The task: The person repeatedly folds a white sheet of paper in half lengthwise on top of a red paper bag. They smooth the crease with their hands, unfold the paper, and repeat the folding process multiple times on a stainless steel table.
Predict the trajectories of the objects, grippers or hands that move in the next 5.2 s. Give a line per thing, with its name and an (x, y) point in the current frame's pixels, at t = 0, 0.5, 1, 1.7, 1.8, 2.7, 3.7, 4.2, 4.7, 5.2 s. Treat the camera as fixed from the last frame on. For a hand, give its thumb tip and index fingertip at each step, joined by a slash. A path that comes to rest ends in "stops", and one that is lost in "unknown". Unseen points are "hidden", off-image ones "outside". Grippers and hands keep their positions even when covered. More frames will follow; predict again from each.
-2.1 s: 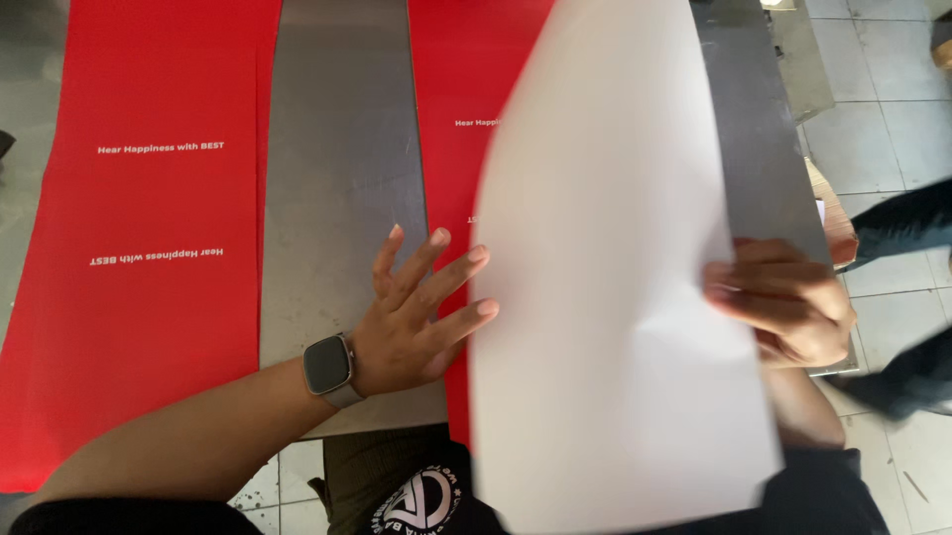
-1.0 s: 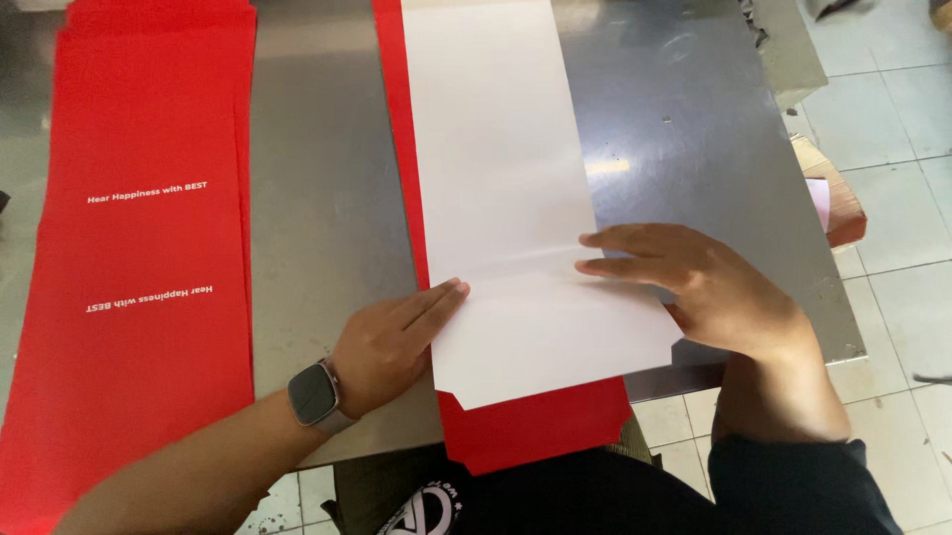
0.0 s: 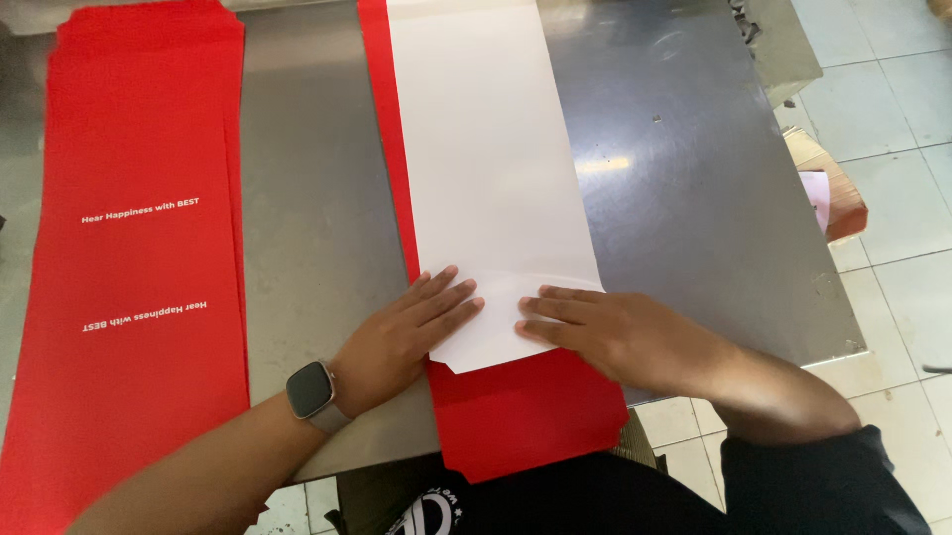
long red and white paper sheet: (488, 160) (516, 154) (531, 148) (541, 149) (544, 148) (548, 186) (626, 293) (641, 288) (685, 273) (615, 196)
left hand: (441, 334)/(481, 305) (451, 346)/(487, 322) (450, 344)/(489, 319) (451, 347)/(490, 322) (452, 348)/(490, 323) (458, 346)/(487, 307) (460, 342)/(486, 304) (467, 347)/(484, 303) (484, 352)/(504, 292) (481, 335)/(505, 273)
right hand: (573, 340)/(522, 333) (571, 318)/(527, 315) (569, 316)/(531, 310) (568, 316)/(532, 308) (568, 316)/(532, 308) (569, 322)/(534, 304) (564, 336)/(538, 304) (563, 337)/(535, 305) (589, 337)/(535, 303) (578, 314)/(525, 276)

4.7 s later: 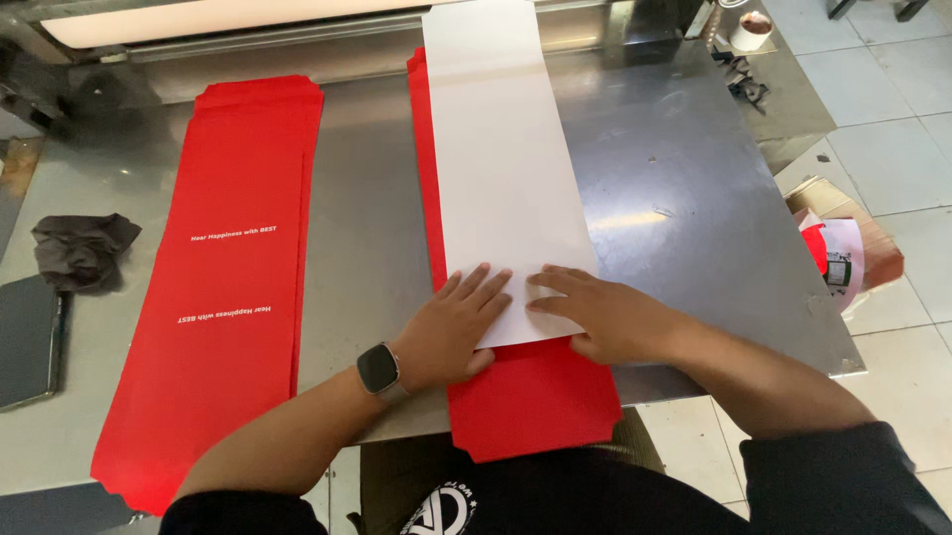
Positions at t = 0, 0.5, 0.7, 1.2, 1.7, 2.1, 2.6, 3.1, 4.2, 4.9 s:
long red and white paper sheet: (501, 160) (506, 152) (500, 146) (491, 134) (491, 122) (481, 93) stops
long red and white paper sheet: (531, 394) (531, 394) (531, 394) (531, 394) (531, 394) (531, 394) (531, 394) (531, 394) (496, 216) (496, 217)
left hand: (490, 351)/(510, 301) (489, 339)/(512, 285) (497, 333)/(510, 282) (503, 331)/(508, 280) (502, 331)/(509, 280) (501, 332)/(508, 281) (500, 333)/(507, 281) (501, 332)/(507, 279) (502, 331)/(506, 280) (461, 332)/(498, 288)
right hand: (578, 334)/(533, 306) (573, 320)/(528, 287) (565, 318)/(526, 278) (564, 313)/(521, 270) (562, 311)/(522, 268) (561, 310)/(520, 266) (552, 329)/(520, 296) (552, 472)/(516, 393) (542, 423)/(539, 382) (547, 366)/(550, 333)

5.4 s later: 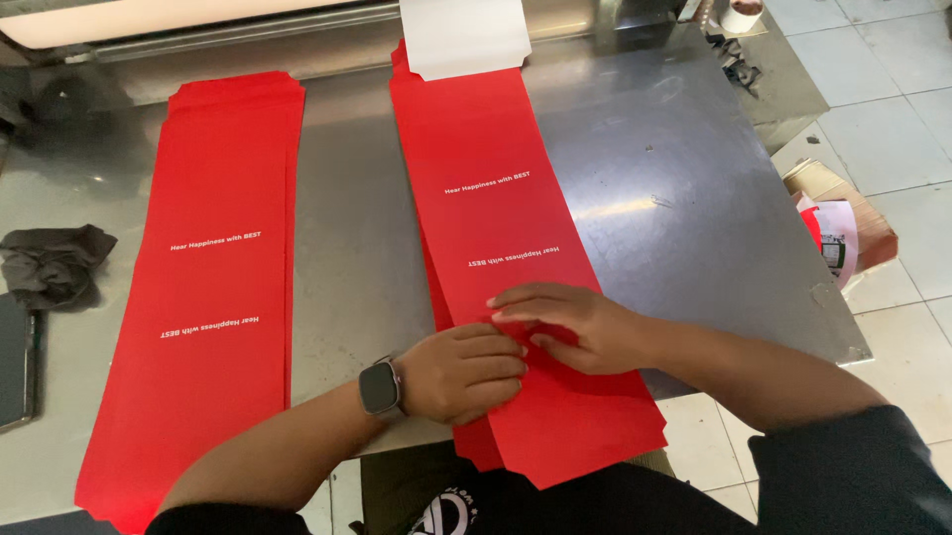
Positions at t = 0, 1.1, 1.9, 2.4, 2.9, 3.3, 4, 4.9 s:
long red and white paper sheet: (500, 223) (546, 237) (523, 249) (505, 202) (484, 180) (494, 173) (497, 170) (498, 157)
left hand: (508, 402)/(515, 385) (526, 393)/(542, 393) (502, 326)/(542, 312) (474, 304)/(499, 279) (468, 297)/(492, 268) (466, 291)/(492, 267) (459, 314)/(502, 282) (487, 355)/(514, 284)
right hand: (532, 335)/(502, 317) (533, 346)/(529, 353) (591, 240)/(607, 247) (586, 235)/(592, 235) (601, 331)/(556, 232) (634, 405)/(542, 295) (534, 386)/(503, 295) (518, 359)/(502, 280)

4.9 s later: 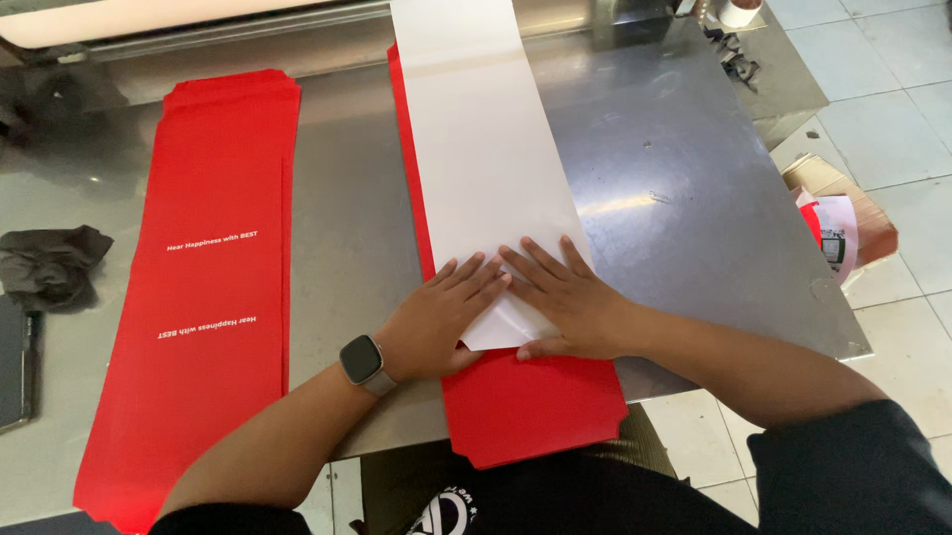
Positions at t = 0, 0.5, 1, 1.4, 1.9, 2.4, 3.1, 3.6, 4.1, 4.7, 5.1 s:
long red and white paper sheet: (488, 153) (485, 146) (481, 184) (470, 193) (475, 158) (475, 158) (475, 158) (475, 158) (475, 158) (475, 158) hidden
long red and white paper sheet: (533, 401) (533, 401) (533, 401) (533, 401) (533, 401) (487, 223) (483, 213) (478, 214) (481, 221) (495, 232) (507, 233)
left hand: (484, 352)/(510, 282) (496, 339)/(505, 272) (497, 332)/(498, 275) (471, 288)/(479, 267) (461, 282)/(474, 260) (464, 283)/(473, 265) (465, 280)/(473, 264) (457, 342)/(475, 314) (492, 376)/(499, 366) (513, 368)/(519, 379) (508, 372)/(534, 371)
right hand: (514, 357)/(497, 277) (511, 330)/(493, 263) (508, 330)/(496, 255) (511, 406)/(480, 310) (543, 472)/(480, 391) (533, 432)/(536, 429) (526, 419)/(538, 396) (571, 328)/(594, 322) (521, 335)/(485, 301) (515, 359)/(474, 335) (523, 353)/(496, 338)

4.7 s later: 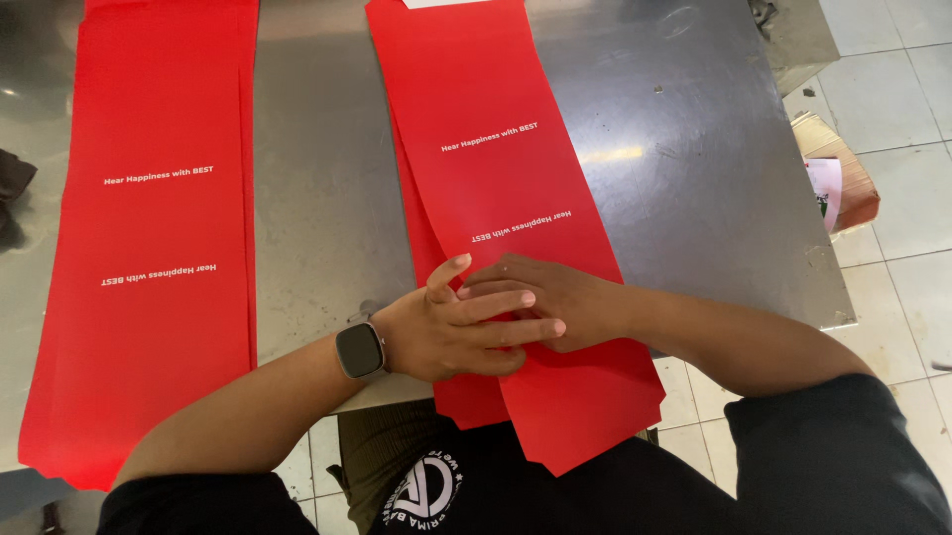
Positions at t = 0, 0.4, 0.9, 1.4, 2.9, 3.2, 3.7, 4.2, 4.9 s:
long red and white paper sheet: (506, 183) (519, 184) (516, 188) (628, 208) (506, 184) (490, 183) (505, 167) (499, 190) (492, 187)
left hand: (506, 332)/(510, 342) (501, 336)/(528, 335) (499, 309)/(540, 305) (469, 272)/(530, 277) (436, 240)/(431, 215) (415, 214)/(308, 125) (452, 229)/(442, 226) (461, 334)/(490, 305) (464, 355)/(498, 316)
right hand: (507, 321)/(465, 296) (514, 313)/(486, 296) (525, 305)/(510, 289) (711, 202)/(717, 175) (629, 256)/(641, 257) (625, 256)/(630, 255) (608, 232)/(602, 234) (599, 283)/(606, 275) (599, 234)/(595, 237)

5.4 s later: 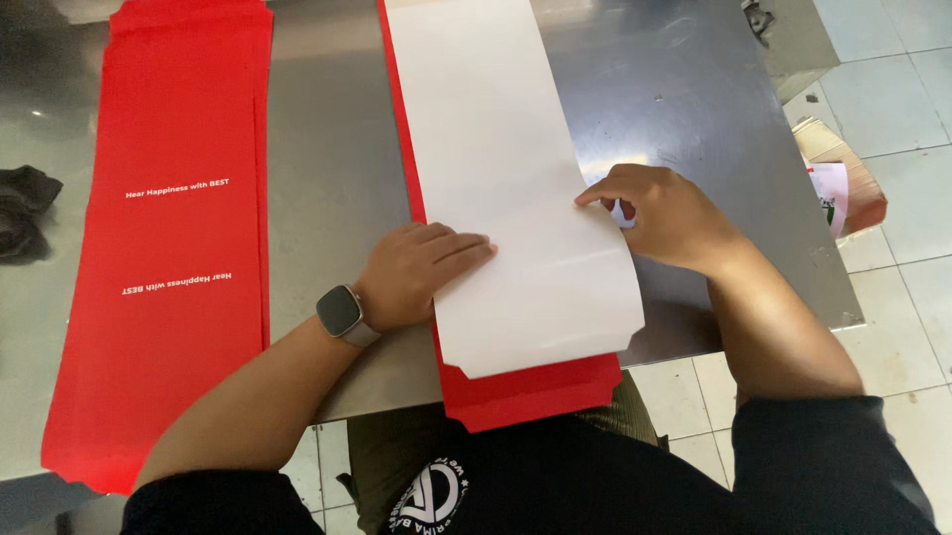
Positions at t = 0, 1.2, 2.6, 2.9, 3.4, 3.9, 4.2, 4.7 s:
long red and white paper sheet: (494, 160) (492, 127) (486, 110) (487, 103) (484, 93) (482, 71) stops
left hand: (470, 279)/(491, 256) (447, 236)/(477, 222) (429, 245)/(473, 210) (433, 237)/(471, 208) (456, 232)/(471, 209) stops
right hand: (595, 232)/(581, 206) (601, 257)/(550, 217) (602, 226)/(545, 192) (592, 215)/(544, 193) (565, 217)/(540, 199) (545, 255)/(523, 231) (525, 369)/(496, 303) (548, 429)/(515, 366)

